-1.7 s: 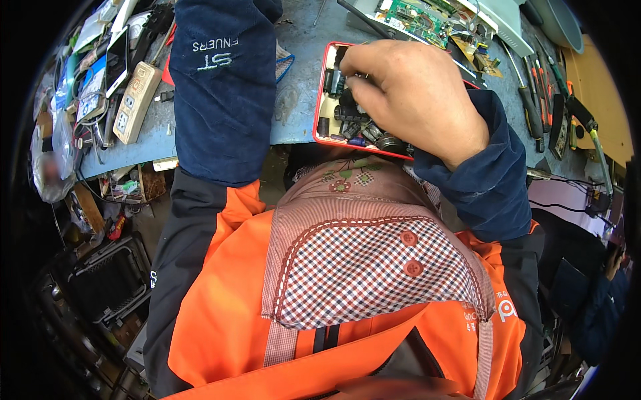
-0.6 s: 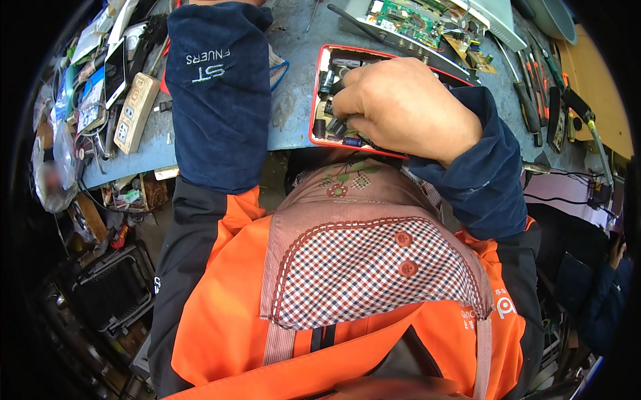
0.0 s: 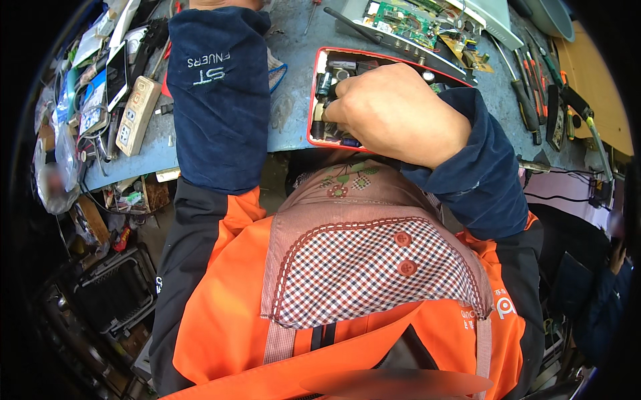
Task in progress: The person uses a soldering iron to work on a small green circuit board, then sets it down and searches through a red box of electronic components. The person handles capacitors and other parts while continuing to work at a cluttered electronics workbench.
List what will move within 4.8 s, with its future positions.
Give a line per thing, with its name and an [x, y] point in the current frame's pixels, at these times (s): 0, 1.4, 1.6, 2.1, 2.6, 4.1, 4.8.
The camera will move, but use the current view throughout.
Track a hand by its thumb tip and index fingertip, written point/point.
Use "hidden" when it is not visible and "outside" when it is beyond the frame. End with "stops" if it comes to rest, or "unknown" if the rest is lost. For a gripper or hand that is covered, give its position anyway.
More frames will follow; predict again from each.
clear plastic bag of small components: hidden [509, 107] [509, 104] [509, 101] [506, 99] [503, 96] [500, 94]
left hand: outside [344, 108]/[355, 89] [335, 93]/[343, 76] [331, 85]/[347, 74] [351, 109]/[344, 97] [344, 60]/[361, 50] [344, 68]/[362, 52]
right hand: [353, 121]/[344, 115] [518, 108]/[515, 96] [517, 103]/[513, 92] [517, 100]/[513, 90] [515, 98]/[510, 88] [512, 95]/[508, 84] [509, 94]/[505, 82]

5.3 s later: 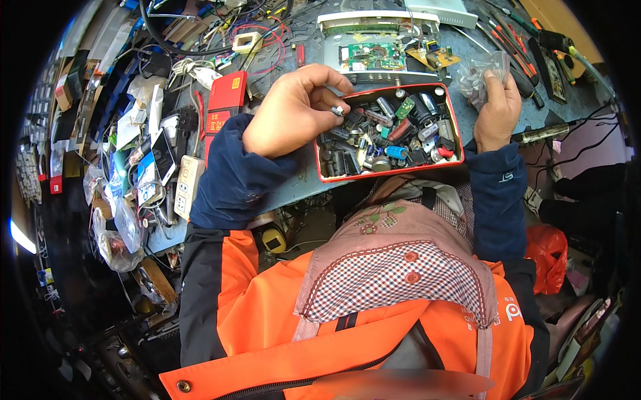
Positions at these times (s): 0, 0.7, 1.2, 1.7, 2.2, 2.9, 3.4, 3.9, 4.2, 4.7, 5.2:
left hand: [338, 120]/[349, 92] [328, 117]/[356, 82] [349, 135]/[357, 113] [331, 128]/[338, 111] [343, 128]/[346, 114] [337, 125]/[340, 112] [343, 127]/[350, 115] [342, 126]/[345, 119] [339, 125]/[348, 116] [345, 128]/[344, 116] [353, 135]/[363, 123]

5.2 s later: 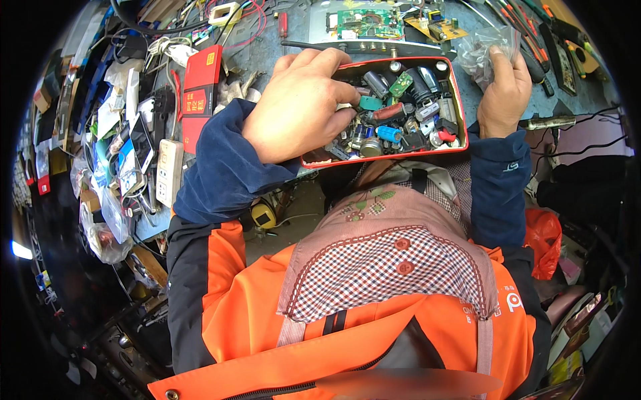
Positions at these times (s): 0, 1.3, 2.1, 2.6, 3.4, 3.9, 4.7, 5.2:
left hand: [343, 110]/[354, 97] [344, 106]/[348, 98] [355, 108]/[352, 94] [342, 109]/[346, 94] [333, 94]/[329, 87] [343, 106]/[372, 88] [343, 110]/[349, 98] [346, 108]/[350, 100]

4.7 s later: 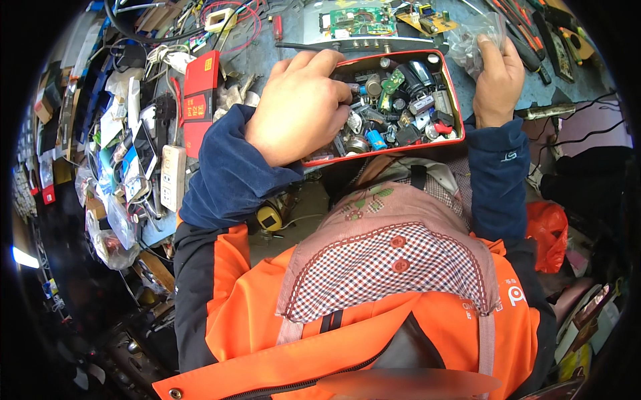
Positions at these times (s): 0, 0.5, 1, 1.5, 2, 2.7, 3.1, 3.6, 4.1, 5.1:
left hand: [340, 108]/[346, 97] [343, 107]/[346, 98] [340, 105]/[342, 96] [349, 110]/[366, 96] [331, 106]/[351, 93] [321, 113]/[314, 110] [354, 120]/[367, 105] [350, 117]/[357, 106] [355, 110]/[366, 96] [344, 102]/[347, 88]

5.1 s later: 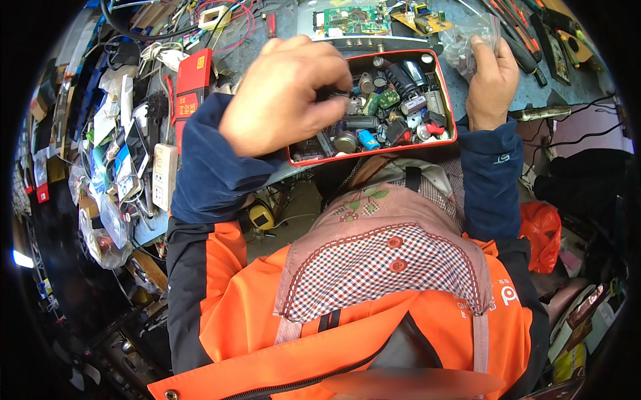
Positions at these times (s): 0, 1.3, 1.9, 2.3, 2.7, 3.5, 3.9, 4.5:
left hand: [336, 101]/[339, 87] [335, 149]/[351, 129] [320, 112]/[328, 104] [347, 119]/[356, 110] [343, 120]/[352, 108] [348, 115]/[349, 103] [339, 114]/[341, 108] [341, 119]/[358, 108]

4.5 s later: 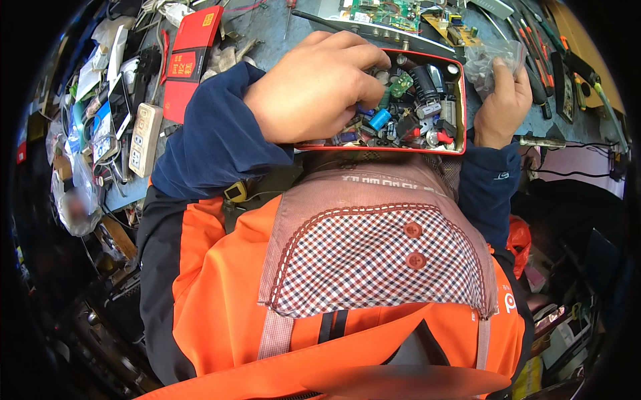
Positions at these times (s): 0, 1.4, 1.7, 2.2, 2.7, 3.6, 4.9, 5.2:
clear plastic bag of small components: [493, 63] [492, 63] [490, 62] [491, 62] [490, 61] [484, 58] stops
left hand: [348, 107]/[368, 99] [338, 103]/[356, 102] [352, 136]/[365, 119] [362, 132]/[374, 124] [372, 66]/[377, 57] [354, 57]/[377, 42] [365, 71]/[377, 50] [363, 71]/[377, 49]
right hand: [498, 59]/[495, 47] [498, 58]/[491, 49] [498, 59]/[492, 48] [498, 59]/[493, 50] [497, 58]/[491, 51] [490, 55]/[484, 49] stops

